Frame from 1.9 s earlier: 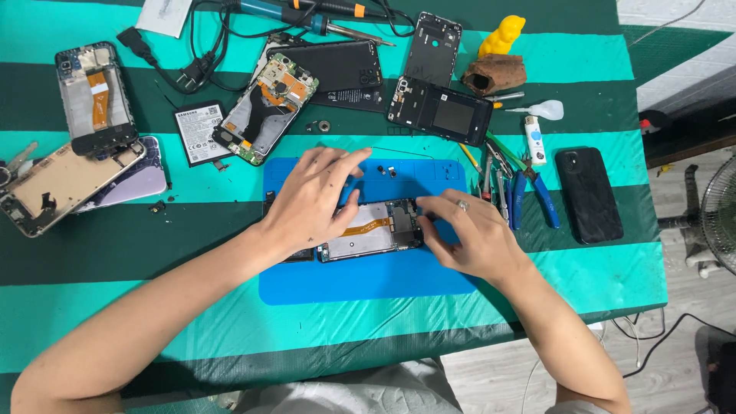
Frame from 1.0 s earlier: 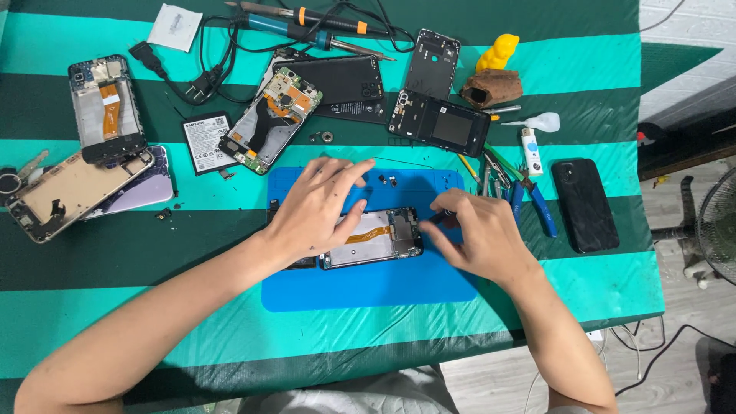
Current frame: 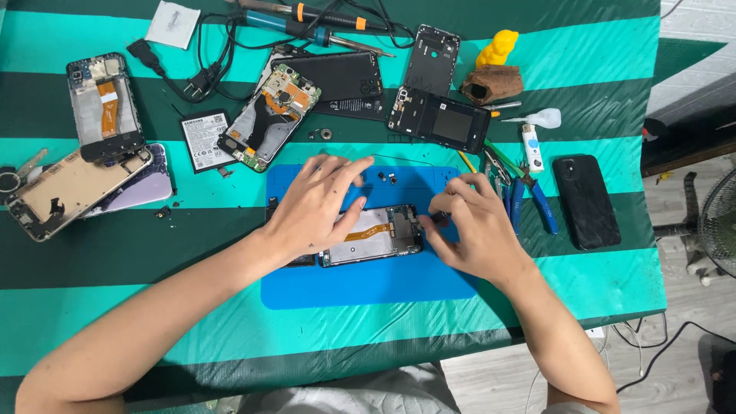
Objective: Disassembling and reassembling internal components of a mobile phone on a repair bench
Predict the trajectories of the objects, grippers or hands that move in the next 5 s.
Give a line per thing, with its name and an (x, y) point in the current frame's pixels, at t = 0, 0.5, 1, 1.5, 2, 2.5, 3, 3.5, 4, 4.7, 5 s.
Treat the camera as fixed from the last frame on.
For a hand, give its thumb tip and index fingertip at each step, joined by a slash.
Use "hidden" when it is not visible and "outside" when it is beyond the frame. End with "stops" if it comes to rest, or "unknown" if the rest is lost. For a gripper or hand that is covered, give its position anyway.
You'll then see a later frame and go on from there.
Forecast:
black precision screwdriver: (438, 217) (431, 218) (437, 210) (447, 203) (412, 187) (410, 182) (423, 180) (451, 185) (438, 184) (434, 188) (434, 192)
left hand: (360, 194)/(372, 159) (359, 195)/(371, 159) (361, 194)/(373, 157) (359, 193)/(371, 157) (344, 197)/(370, 146) (348, 199)/(373, 142) (351, 196)/(373, 142) (352, 195)/(371, 143) stops
right hand: (426, 213)/(431, 213) (423, 220)/(425, 205) (427, 209)/(425, 193) (436, 203)/(442, 182) (413, 191)/(418, 183) (404, 187)/(408, 179) (422, 180)/(432, 169) (457, 170)/(471, 140) (439, 178)/(447, 151) (436, 178)/(443, 155) (426, 186)/(426, 167)

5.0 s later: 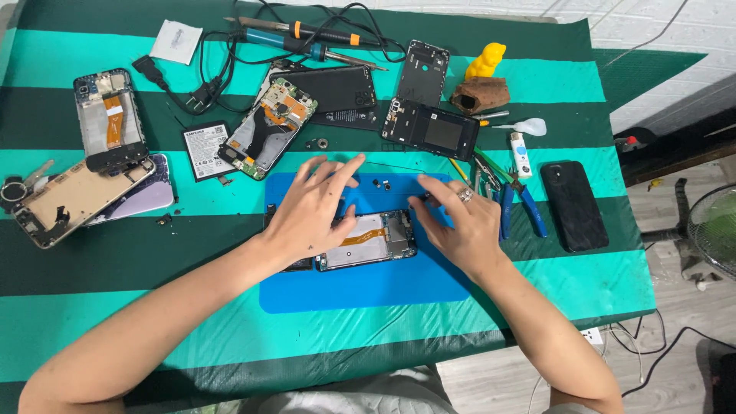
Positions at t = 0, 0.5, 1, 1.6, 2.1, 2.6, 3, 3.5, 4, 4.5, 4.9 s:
right hand: (419, 193)/(418, 175) (418, 195)/(412, 178) (417, 194)/(412, 168) (417, 194)/(412, 172) (413, 197)/(413, 169) (413, 198)/(408, 173) (408, 199)/(405, 167) (414, 198)/(410, 163) (417, 201)/(409, 163) (418, 199)/(414, 164) (421, 193)/(424, 156)

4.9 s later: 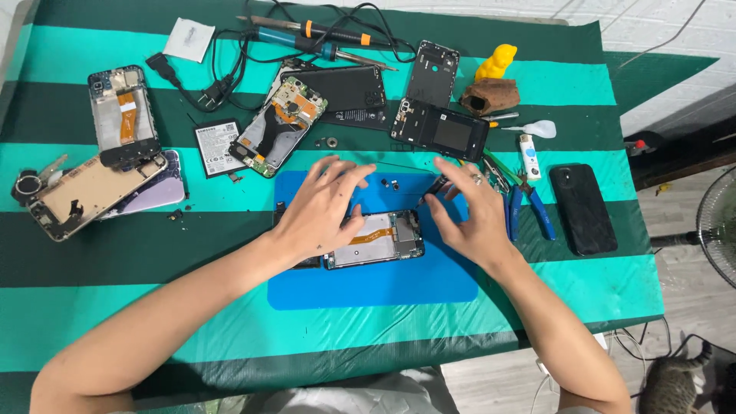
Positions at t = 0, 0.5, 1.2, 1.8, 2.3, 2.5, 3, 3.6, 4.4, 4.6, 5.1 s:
black precision screwdriver: (435, 187) (421, 191) (407, 190) (426, 185) (428, 184) (428, 185) (439, 183) (445, 194) (439, 200) stops
right hand: (431, 193)/(435, 156) (419, 194)/(436, 186) (411, 195)/(425, 192) (425, 187)/(438, 181) (427, 186)/(441, 175) (428, 186)/(443, 174) (438, 183)/(452, 162) (441, 189)/(443, 161) (424, 197)/(427, 177) stops

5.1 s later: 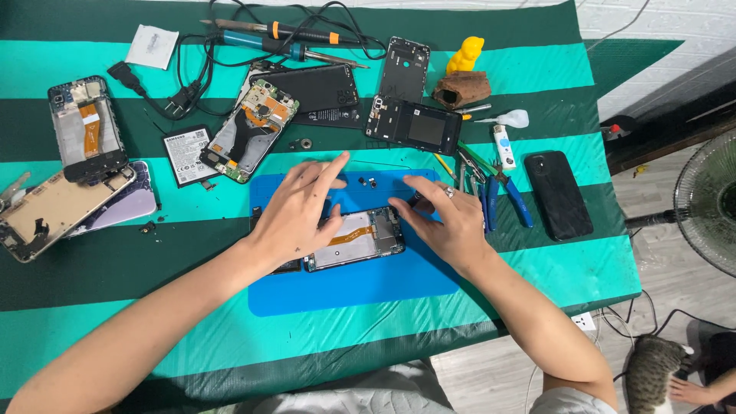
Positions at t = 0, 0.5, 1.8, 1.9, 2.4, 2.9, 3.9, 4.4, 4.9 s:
black precision screwdriver: (414, 200) (408, 204) (407, 202) (408, 201) (408, 204) (412, 196) (410, 201) (423, 186) (392, 184)
right hand: (398, 197)/(401, 178) (401, 202)/(394, 173) (407, 205)/(389, 176) (407, 206)/(391, 175) (408, 208)/(391, 179) (408, 200)/(392, 173) (407, 204)/(393, 174) (416, 191)/(427, 153) (391, 189)/(405, 183)

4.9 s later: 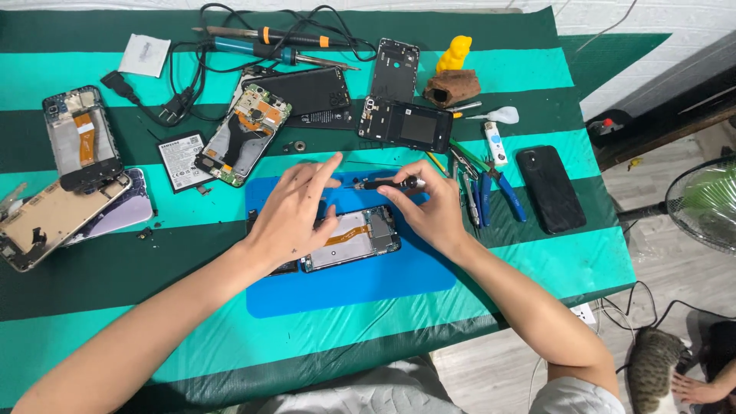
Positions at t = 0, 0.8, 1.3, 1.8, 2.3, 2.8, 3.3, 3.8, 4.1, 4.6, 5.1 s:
black precision screwdriver: (385, 184) (384, 185) (435, 172) (433, 180) (423, 195) (414, 216) (404, 225) stops
left hand: (330, 202)/(341, 154) (329, 202)/(343, 155) (329, 203)/(343, 157) (330, 204)/(348, 172) (372, 258)/(370, 213) (369, 256)/(373, 200) (371, 256)/(382, 209) (374, 253)/(382, 212) (372, 252)/(378, 206) stops
right hand: (384, 188)/(398, 183) (381, 188)/(393, 182) (431, 172)/(444, 142) (427, 185)/(423, 148) (421, 201)/(396, 174) (405, 247)/(399, 216) (398, 253)/(397, 217) (401, 250)/(398, 218) (399, 249)/(393, 216) (396, 248)/(393, 218) (398, 253)/(393, 221)

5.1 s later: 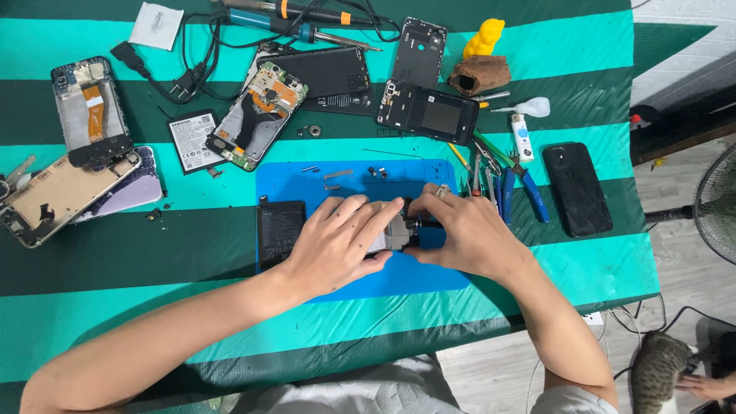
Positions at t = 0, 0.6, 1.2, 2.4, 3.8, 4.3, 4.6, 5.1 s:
black precision screwdriver: (425, 222) (445, 210) (472, 191) (443, 203) (443, 197) (488, 194) (465, 197) (475, 207)
phone motherboard with metal shields: (399, 228) (404, 225) (431, 203) (394, 221) (375, 199) (369, 200) (370, 202) (369, 209)
left hand: (388, 243)/(403, 198) (385, 242)/(399, 190) (381, 250)/(388, 183) (385, 231)/(400, 200) (388, 226)/(383, 174) (382, 224)/(380, 179) (384, 225)/(380, 181) (386, 228)/(384, 186)
right hand: (413, 247)/(411, 213) (421, 228)/(418, 215) (453, 201)/(443, 192) (416, 218)/(415, 208) (403, 209)/(404, 203) (471, 165)/(473, 224) (441, 169)/(428, 206) (430, 218)/(442, 218)

